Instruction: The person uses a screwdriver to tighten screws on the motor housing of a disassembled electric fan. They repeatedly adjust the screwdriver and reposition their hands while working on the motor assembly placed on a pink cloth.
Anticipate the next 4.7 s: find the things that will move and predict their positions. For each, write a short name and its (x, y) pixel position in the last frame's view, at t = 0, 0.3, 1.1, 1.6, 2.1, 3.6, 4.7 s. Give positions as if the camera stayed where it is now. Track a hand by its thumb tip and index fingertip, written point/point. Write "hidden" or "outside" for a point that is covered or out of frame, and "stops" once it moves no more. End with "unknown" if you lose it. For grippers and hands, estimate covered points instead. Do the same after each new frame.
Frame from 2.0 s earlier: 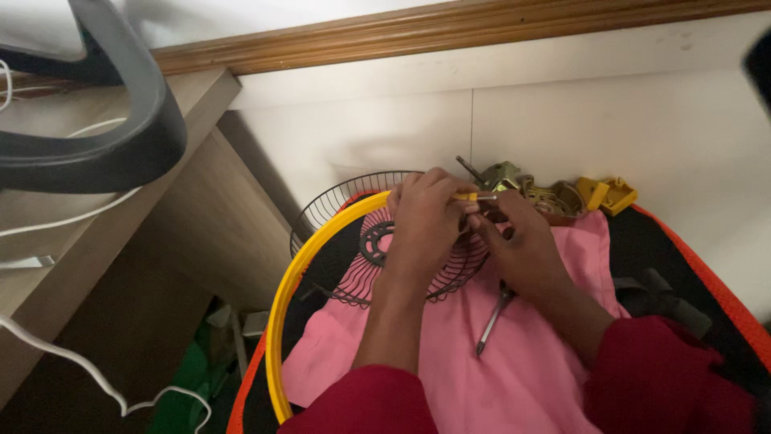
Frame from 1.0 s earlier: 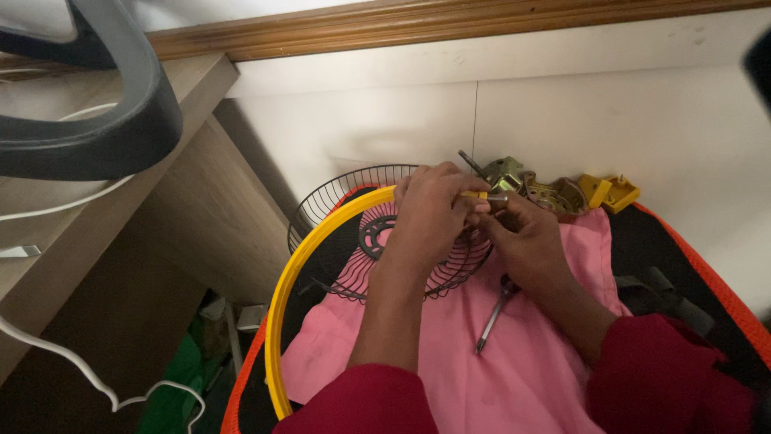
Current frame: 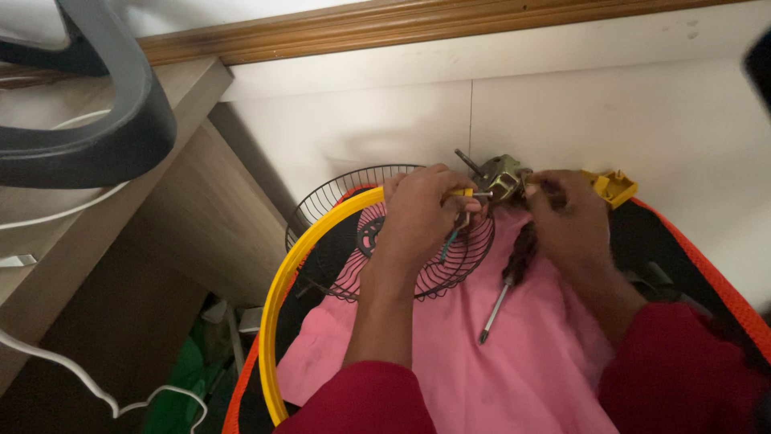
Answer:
yellow plastic fan guard ring: (300, 250) (300, 249) (295, 253) (294, 252) (291, 253) (284, 257) (287, 259)
screwdriver with dark red handle: (512, 274) (508, 273) (555, 230) (561, 190) (558, 179) (554, 182) (572, 194)
left hand: (471, 199)/(473, 191) (468, 200)/(474, 193) (453, 200)/(464, 187) (454, 205)/(462, 193) (453, 201)/(460, 190) (437, 203)/(442, 191) (442, 204)/(449, 194)
right hand: (529, 184)/(535, 173) (514, 226)/(527, 213) (572, 177)/(566, 186) (605, 157)/(587, 165) (592, 179)/(611, 165) (570, 181)/(621, 164) (568, 194)/(632, 178)

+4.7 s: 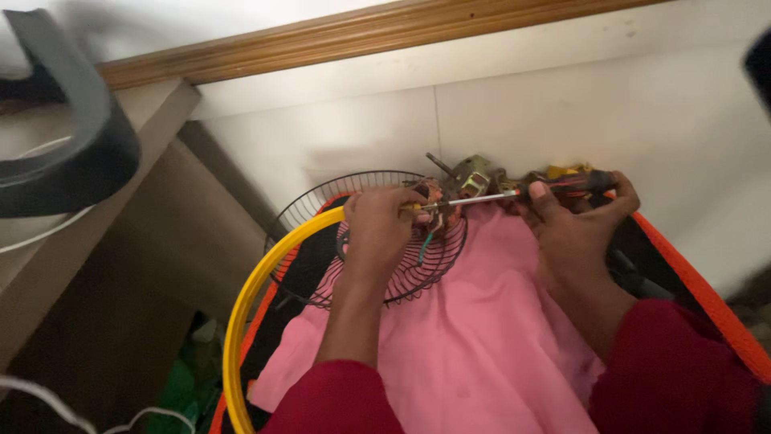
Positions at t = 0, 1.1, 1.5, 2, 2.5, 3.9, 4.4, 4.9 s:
right hand: (537, 193)/(596, 174) (534, 195)/(595, 167) (541, 189)/(605, 163) (541, 190)/(604, 160) (542, 185)/(605, 163) (539, 180)/(598, 162) (542, 182)/(594, 156) (542, 183)/(585, 176)

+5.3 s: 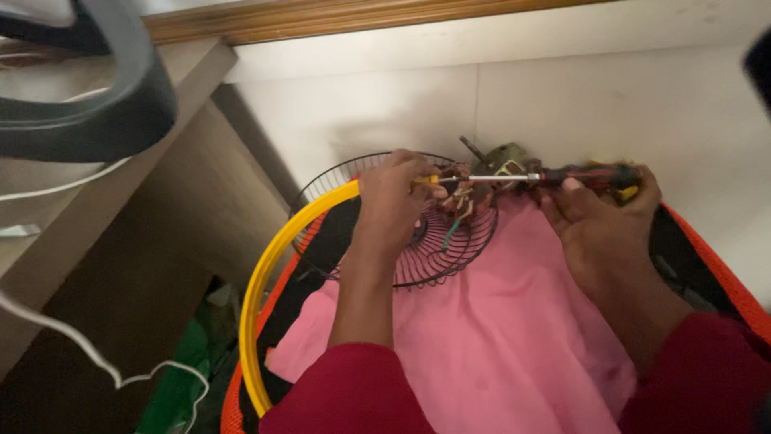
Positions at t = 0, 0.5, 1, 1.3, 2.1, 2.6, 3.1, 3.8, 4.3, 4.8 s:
screwdriver with dark red handle: (548, 177) (554, 181) (566, 184) (567, 186) (567, 180) (567, 172) (567, 177) (570, 179) (568, 175) (568, 169)
left hand: (429, 181)/(436, 163) (442, 191)/(441, 177) (454, 193)/(449, 178) (456, 196)/(453, 184) (456, 197)/(449, 180) (456, 198)/(451, 182) (460, 199)/(456, 184) (461, 200)/(452, 185) (452, 193)/(446, 181) (449, 190)/(447, 177)
right hand: (570, 188)/(622, 160) (578, 188)/(606, 169) (594, 186)/(634, 177) (587, 184)/(637, 169) (588, 179)/(643, 169) (592, 167)/(644, 151) (605, 168)/(611, 153) (594, 167)/(660, 153) (589, 173)/(650, 159) (593, 173)/(648, 145)

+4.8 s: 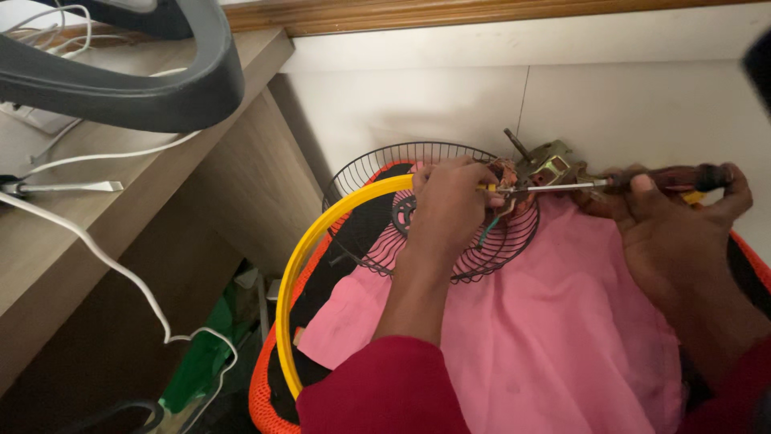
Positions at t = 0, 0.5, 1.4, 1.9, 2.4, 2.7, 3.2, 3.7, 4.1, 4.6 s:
yellow plastic fan guard ring: (314, 233) (315, 230) (320, 228) (325, 232) (324, 233) (325, 229) (332, 226) (331, 224) (325, 229) (320, 233)
screwdriver with dark red handle: (619, 182) (618, 186) (617, 220) (605, 207) (591, 202) (593, 203) (592, 207) (592, 196) (599, 192) (602, 192)
left hand: (496, 194)/(495, 181) (501, 192)/(495, 182) (483, 184)/(494, 171) (508, 198)/(507, 180) (505, 183)/(507, 179) (508, 184)/(510, 178) (517, 181)/(513, 174) (510, 182)/(505, 178) (509, 183)/(503, 182) (493, 188)/(498, 183)
right hand: (647, 188)/(708, 163) (648, 192)/(668, 172) (650, 198)/(684, 200) (645, 200)/(639, 198) (638, 196)/(624, 191) (639, 196)/(626, 193) (638, 199)/(631, 200) (648, 198)/(657, 186) (649, 182)/(673, 187) (666, 178)/(663, 177)

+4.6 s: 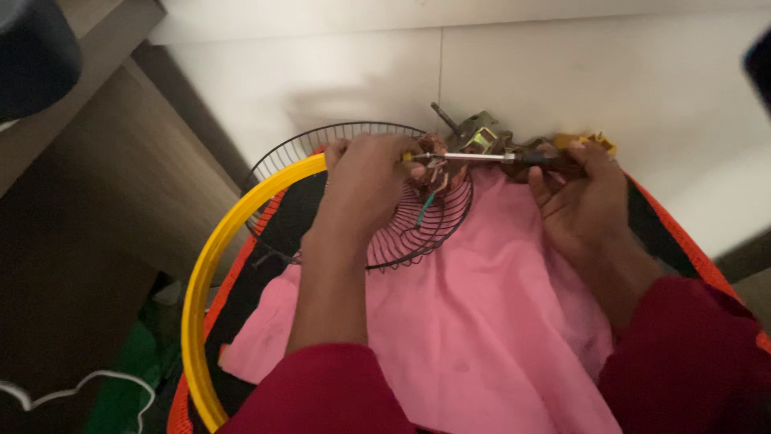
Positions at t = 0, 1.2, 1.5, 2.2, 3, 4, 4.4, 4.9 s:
left hand: (416, 163)/(421, 157) (410, 167)/(413, 152) (407, 167)/(412, 156) (411, 171)/(420, 160) (410, 171)/(416, 157) (412, 177)/(416, 163) stops
right hand: (579, 139)/(576, 139) (552, 139)/(578, 128) (540, 145)/(557, 131) (537, 162)/(553, 151) (537, 156)/(548, 145) (531, 170)/(589, 147) (531, 164)/(591, 137) (540, 152)/(590, 124)

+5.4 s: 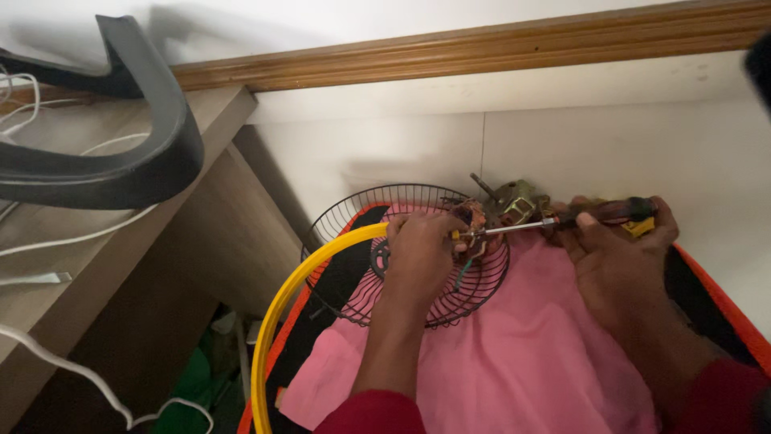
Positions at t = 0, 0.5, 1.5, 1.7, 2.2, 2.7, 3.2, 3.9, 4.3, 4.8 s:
yellow plastic fan guard ring: (293, 282) (289, 288) (292, 283) (288, 281) (289, 286) (293, 284) (312, 277) stops
screwdriver with dark red handle: (563, 219) (563, 228) (592, 253) (521, 302) (515, 317) stops
left hand: (459, 240)/(464, 230) (463, 238)/(466, 223) (462, 233)/(468, 222) (457, 235)/(465, 223) (461, 239)/(467, 222) (466, 236)/(477, 217) (473, 232)/(478, 212) (477, 232)/(483, 218) (479, 232)/(490, 221) (467, 223)/(482, 214)
right hand: (591, 226)/(640, 199) (600, 221)/(596, 204) (627, 213)/(613, 208) (564, 251)/(544, 254) (491, 260)/(487, 242) (481, 242)/(478, 227) (507, 227)/(511, 218) (493, 243)/(497, 229) (502, 236)/(508, 225) (506, 235)/(515, 221)

